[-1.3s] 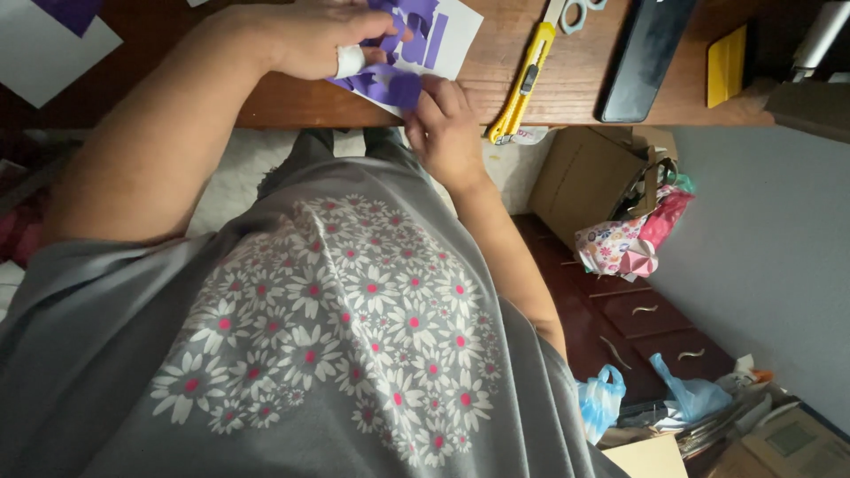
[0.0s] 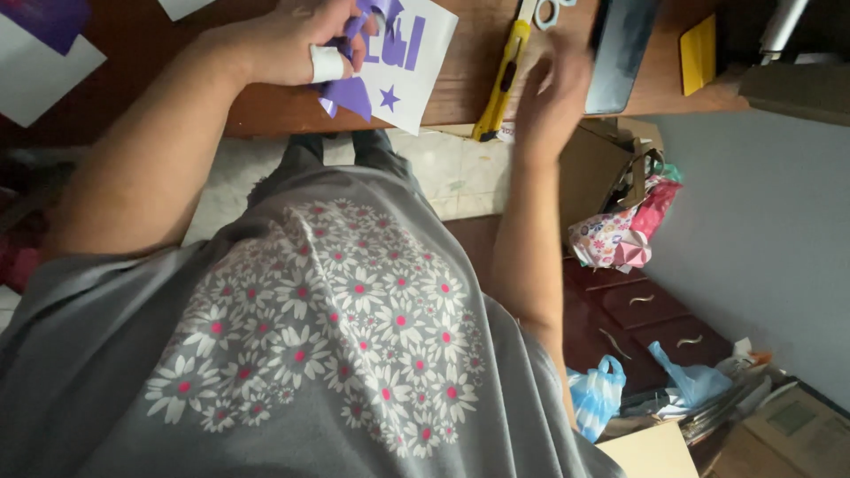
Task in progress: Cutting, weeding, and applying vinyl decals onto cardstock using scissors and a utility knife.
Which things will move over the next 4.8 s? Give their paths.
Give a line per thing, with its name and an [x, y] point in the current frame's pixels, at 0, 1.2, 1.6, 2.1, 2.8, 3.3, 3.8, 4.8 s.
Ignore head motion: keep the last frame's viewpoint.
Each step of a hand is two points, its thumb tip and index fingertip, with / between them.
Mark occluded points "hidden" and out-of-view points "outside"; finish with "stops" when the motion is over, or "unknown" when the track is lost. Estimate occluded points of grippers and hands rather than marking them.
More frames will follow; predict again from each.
white-handled scissors: [552, 8] [417, 115] [431, 26] [433, 11] [450, 5] [465, 46] [450, 25] [455, 18]
crumpled purple excess vinyl: [356, 56] [358, 51] [366, 43] [364, 49] [367, 42] [371, 38] [367, 40] [363, 48]
left hand: [348, 69]/[354, 37] [351, 73]/[352, 37] [362, 79]/[357, 43] [364, 82]/[374, 36] [371, 85]/[385, 33] stops
right hand: [539, 64]/[537, 42] [434, 115]/[436, 111] [407, 48]/[446, 34] [417, 19]/[450, 9] [430, 16]/[463, 5] [483, 71]/[502, 63] [474, 55]/[478, 28] [483, 43]/[482, 13]

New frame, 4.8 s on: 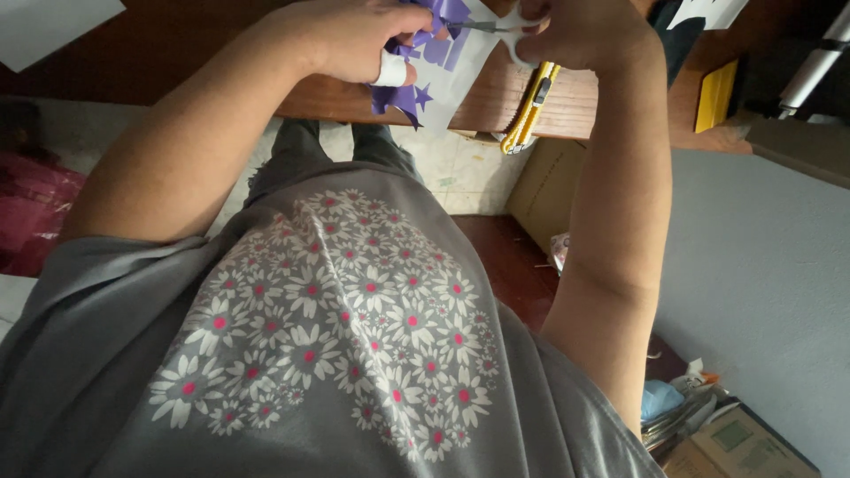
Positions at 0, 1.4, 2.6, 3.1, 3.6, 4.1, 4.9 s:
white-handled scissors: [505, 27] [492, 112] [426, 126] [424, 22] [397, 7] [426, 11] [441, 2]
white backing sheet with purple letters and stars: [445, 58] [466, 32] [443, 31] [404, 43] [397, 43] [413, 46] [411, 38]
crumpled purple excess vinyl: [409, 42] [404, 51] [352, 27] [352, 35] [348, 34] [349, 34] [342, 26]
left hand: [406, 81]/[434, 30] [398, 82]/[416, 36] [334, 26]/outside [348, 32]/[364, 14] [348, 35]/[356, 8] [361, 36]/[369, 9] [337, 36]/[347, 23]
right hand: [527, 56]/[529, 25] [470, 118]/[453, 86] [414, 150]/[419, 81] [412, 31]/[436, 2] [423, 37]/[393, 10] [440, 35]/[396, 12] [443, 25]/outside

